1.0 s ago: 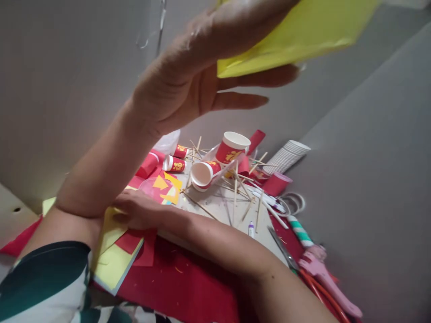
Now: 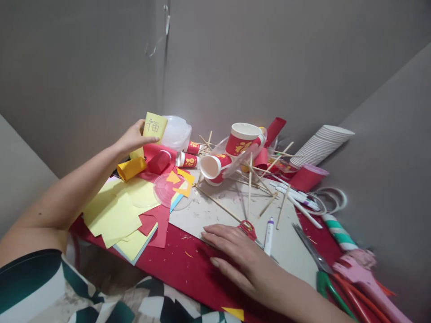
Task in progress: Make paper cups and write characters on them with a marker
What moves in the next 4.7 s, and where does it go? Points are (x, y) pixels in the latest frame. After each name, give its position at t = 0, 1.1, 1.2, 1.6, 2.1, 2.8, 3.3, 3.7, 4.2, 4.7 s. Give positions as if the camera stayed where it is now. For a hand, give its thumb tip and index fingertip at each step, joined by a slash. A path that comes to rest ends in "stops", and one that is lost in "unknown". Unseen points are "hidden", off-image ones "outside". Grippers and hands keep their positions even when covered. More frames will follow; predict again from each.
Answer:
pale yellow paper cup with 福 character: (154, 128) (145, 122) (143, 122) (143, 139) (146, 146) stops
golden yellow paper cup with 福 character: (131, 169) (131, 169) (131, 169) (131, 169) (131, 169) (134, 168) (149, 179) (216, 229) (234, 209) (226, 217)
left hand: (159, 141)/(153, 125) (153, 133)/(145, 117) (152, 134)/(143, 117) (151, 150)/(143, 131) (153, 157)/(145, 139) (140, 171)/(134, 156) (153, 184)/(159, 161) (215, 248)/(240, 202) (227, 211)/(225, 182) (221, 215)/(220, 190)
right hand: (215, 258)/(201, 238) (218, 259)/(205, 242) (218, 260)/(206, 243) (217, 260)/(204, 245) (219, 258)/(205, 245) (220, 262)/(206, 249) (227, 253)/(217, 231) (226, 256)/(228, 206) (239, 236)/(255, 208) (230, 234)/(237, 202)

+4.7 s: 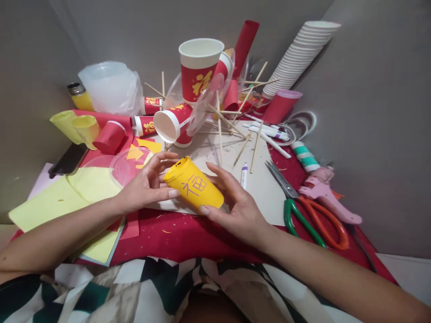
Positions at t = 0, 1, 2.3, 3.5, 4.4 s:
left hand: (181, 194)/(178, 161) (185, 190)/(181, 190) (180, 187)/(172, 201) (178, 181)/(177, 189) (179, 185)/(182, 195)

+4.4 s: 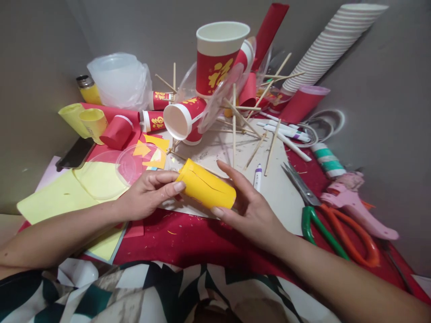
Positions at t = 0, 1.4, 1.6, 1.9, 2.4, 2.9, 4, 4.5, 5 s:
golden yellow paper cup with 福 character: (207, 188) (201, 201) (206, 195) (217, 176) (202, 184) (201, 175) (212, 194) (209, 188) (205, 182)
left hand: (189, 185)/(191, 195) (198, 209)/(183, 219) (193, 206)/(201, 194) (198, 206)/(196, 157) (207, 225)/(206, 183) (203, 210)/(201, 170) (199, 229)/(203, 183) (195, 218)/(197, 182) (193, 214)/(193, 177)
right hand: (209, 207)/(214, 163) (197, 223)/(198, 173) (201, 218)/(204, 169) (219, 199)/(215, 160) (202, 217)/(204, 165) (230, 195)/(250, 141) unknown

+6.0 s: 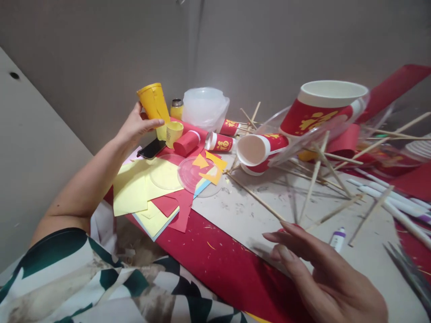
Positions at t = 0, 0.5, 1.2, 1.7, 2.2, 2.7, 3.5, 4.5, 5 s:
golden yellow paper cup with 福 character: (154, 105) (149, 136) (191, 115) (243, 180) stops
red paper cup with pink rim: (187, 143) (187, 143) (187, 143) (187, 143) (187, 143) (195, 141) (213, 126) (308, 227) (283, 218)
left hand: (165, 125)/(155, 104) (156, 150)/(142, 123) (191, 138)/(177, 96) (200, 122)/(196, 108) (181, 123)/(181, 122) (193, 148)/(191, 135) (203, 126)/(206, 121) (292, 248)/(280, 195) (273, 238)/(267, 202)
right hand: (282, 250)/(279, 224) (274, 248)/(270, 222) (275, 243)/(268, 218) (271, 242)/(263, 218) (268, 242)/(257, 219) (270, 247)/(258, 224) (282, 243)/(278, 222) (348, 246)/(302, 225) (306, 233)/(282, 208)

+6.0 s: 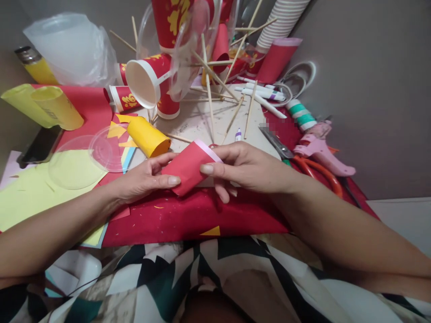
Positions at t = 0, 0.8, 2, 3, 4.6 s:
red paper cup with pink rim: (191, 168) (195, 149) (187, 155) (181, 152) (184, 154)
left hand: (186, 181)/(192, 162) (176, 162)/(176, 140) (158, 141)/(157, 136) (175, 167)/(182, 152) (187, 187)/(179, 143)
right hand: (196, 169)/(199, 184) (203, 148)/(204, 156) (194, 159)/(196, 167) (206, 140)/(203, 135) (213, 234)/(220, 239)

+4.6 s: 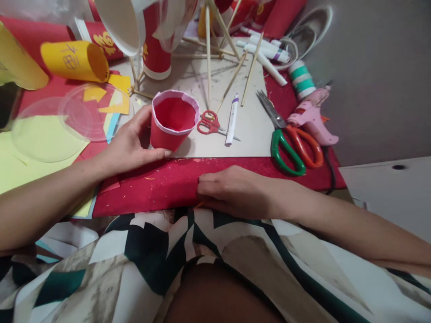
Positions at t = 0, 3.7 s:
red paper cup with pink rim: (173, 119) (162, 128)
small golden yellow triangular paper scrap: (199, 205) outside
left hand: (177, 156)/(168, 108) (168, 154)/(162, 117)

